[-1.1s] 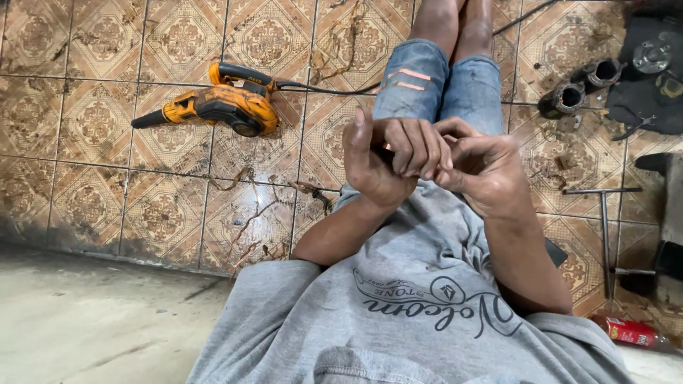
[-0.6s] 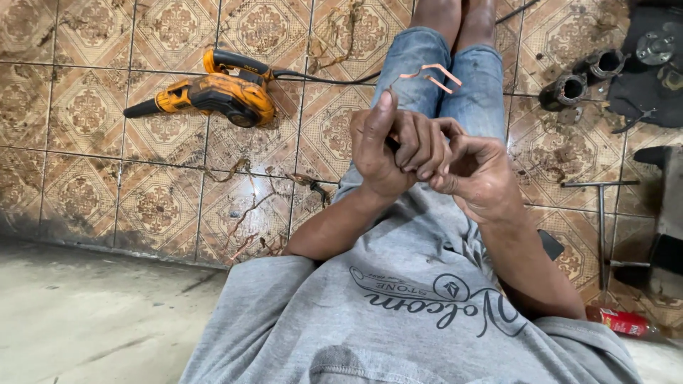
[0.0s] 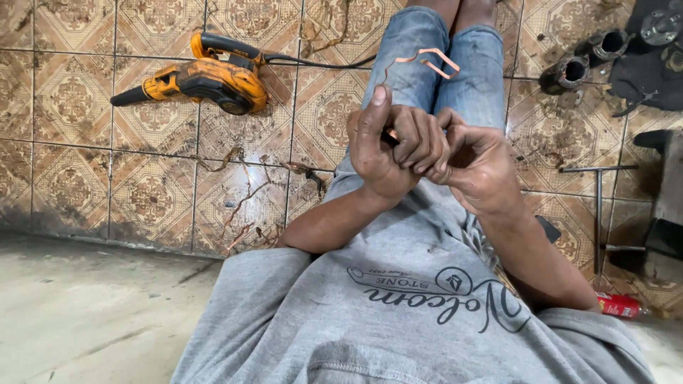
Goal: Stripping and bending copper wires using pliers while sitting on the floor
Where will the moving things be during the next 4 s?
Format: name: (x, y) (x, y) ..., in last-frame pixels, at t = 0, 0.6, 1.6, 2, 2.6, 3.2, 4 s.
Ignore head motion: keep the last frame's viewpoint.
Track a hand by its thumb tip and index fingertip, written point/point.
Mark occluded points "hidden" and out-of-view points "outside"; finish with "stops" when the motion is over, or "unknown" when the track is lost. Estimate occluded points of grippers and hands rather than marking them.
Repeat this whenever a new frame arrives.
flat copper wire coil: (411, 119) (413, 103) (447, 103) (417, 100) (410, 112) (437, 94) (455, 111)
left hand: (376, 91)/(387, 164) (386, 69)/(395, 134) (451, 70)/(481, 96) (374, 40)/(398, 96) (287, 73)/(322, 112) (332, 56)/(365, 87) (411, 35)/(426, 71)
right hand: (423, 172)/(444, 168) (429, 155)/(437, 143) (454, 131)/(475, 135) (492, 104)/(480, 123) (490, 102)/(491, 58) (557, 133)/(546, 115) (580, 105)/(501, 118)

